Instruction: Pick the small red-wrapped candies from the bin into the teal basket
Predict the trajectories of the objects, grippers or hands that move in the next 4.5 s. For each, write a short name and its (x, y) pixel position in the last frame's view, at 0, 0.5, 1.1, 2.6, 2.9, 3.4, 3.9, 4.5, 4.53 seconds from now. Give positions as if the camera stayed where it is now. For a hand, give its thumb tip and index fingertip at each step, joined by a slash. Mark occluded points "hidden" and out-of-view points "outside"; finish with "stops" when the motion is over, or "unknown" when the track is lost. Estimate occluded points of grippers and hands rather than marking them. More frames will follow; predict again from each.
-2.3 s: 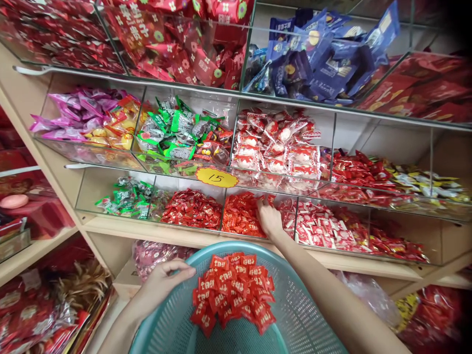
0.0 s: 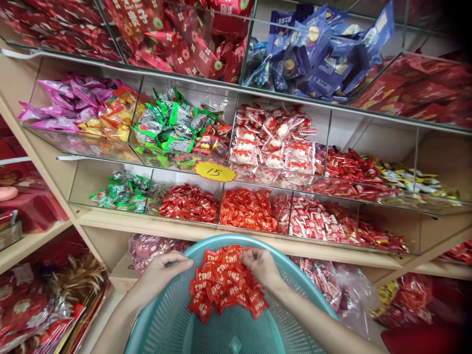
teal plastic basket: (232, 303) (233, 304) (234, 305) (234, 301) (236, 299) (235, 298) (236, 301) (240, 312) (239, 313)
small red-wrapped candy: (240, 256) (236, 249) (230, 242) (227, 253) hidden hidden hidden hidden hidden
right hand: (241, 255)/(247, 265) (242, 245)/(238, 248) (238, 240)/(241, 248) (226, 263)/(230, 248) (251, 210)/(253, 209) (252, 208)/(254, 203) (255, 206)/(256, 205) (269, 217)/(267, 217) (271, 223)/(269, 224)

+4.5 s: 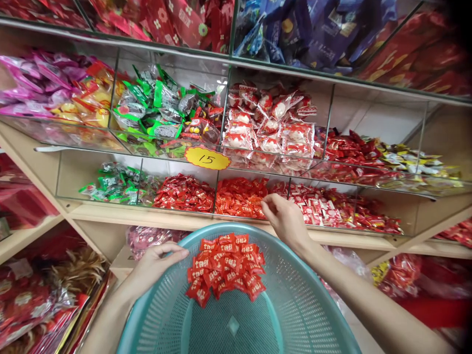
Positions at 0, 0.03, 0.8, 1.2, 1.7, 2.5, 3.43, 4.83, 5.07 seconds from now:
teal plastic basket: (235, 297) (234, 299) (234, 310) (236, 309) (234, 307) (232, 291) (233, 281) (233, 270) (237, 272)
small red-wrapped candy: (261, 206) (262, 211) (205, 311) (193, 310) (190, 310) (195, 296) stops
right hand: (264, 204)/(262, 205) (266, 210)/(264, 212) (217, 304)/(219, 307) (205, 304)/(207, 309) (202, 305)/(204, 311) (222, 249)/(232, 263) (254, 202)/(253, 204) unknown

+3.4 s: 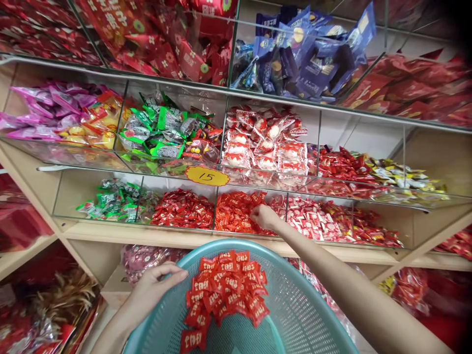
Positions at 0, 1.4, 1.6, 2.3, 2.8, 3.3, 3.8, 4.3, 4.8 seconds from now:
teal plastic basket: (236, 306) (236, 292) (240, 295) (237, 287) (240, 291) (239, 286) (238, 288) (238, 288) (235, 295)

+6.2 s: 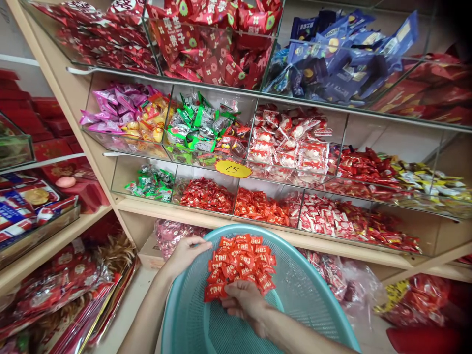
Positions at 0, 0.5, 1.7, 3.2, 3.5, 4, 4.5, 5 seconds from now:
teal plastic basket: (257, 296) (256, 292) (254, 281) (252, 290) (255, 287) (253, 286) (253, 283) (254, 282)
small red-wrapped candy: hidden hidden (267, 208) (223, 265) (214, 275) stops
right hand: (226, 287)/(228, 293) (223, 287)/(224, 293) (259, 207)/(264, 212) (228, 274)/(229, 264) (218, 285)/(218, 273) (219, 282)/(218, 273) (236, 254)/(233, 244) (267, 213)/(269, 216)

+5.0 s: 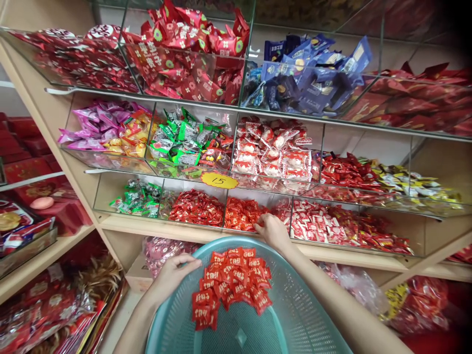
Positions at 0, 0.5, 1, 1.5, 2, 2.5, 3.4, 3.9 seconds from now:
small red-wrapped candy: hidden (260, 221) (213, 279) (201, 291) (203, 289) stops
right hand: (257, 224)/(260, 227) (260, 217)/(261, 223) (217, 279)/(219, 288) (208, 285)/(211, 293) (212, 282)/(215, 297) (267, 223)/(264, 224) (272, 229)/(272, 231) (275, 220)/(274, 225)

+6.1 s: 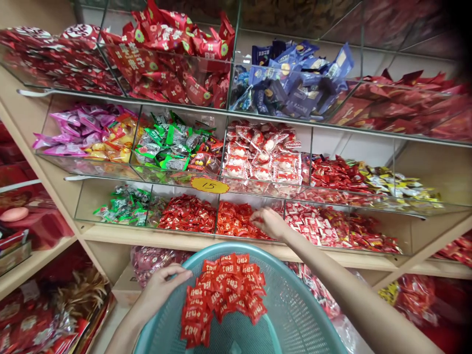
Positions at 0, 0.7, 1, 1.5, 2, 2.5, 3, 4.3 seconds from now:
teal plastic basket: (237, 307) (238, 303) (238, 304) (240, 321) (240, 324) (237, 323) (236, 320) (236, 304)
small red-wrapped candy: hidden hidden hidden hidden (249, 228) (200, 284) (205, 274) (202, 281)
right hand: (252, 223)/(250, 222) (246, 236)/(242, 228) (247, 237)/(246, 226) (251, 231)/(251, 228) (248, 232)/(250, 237) (209, 278)/(208, 284) (209, 275)/(211, 281) (235, 218)/(234, 220)

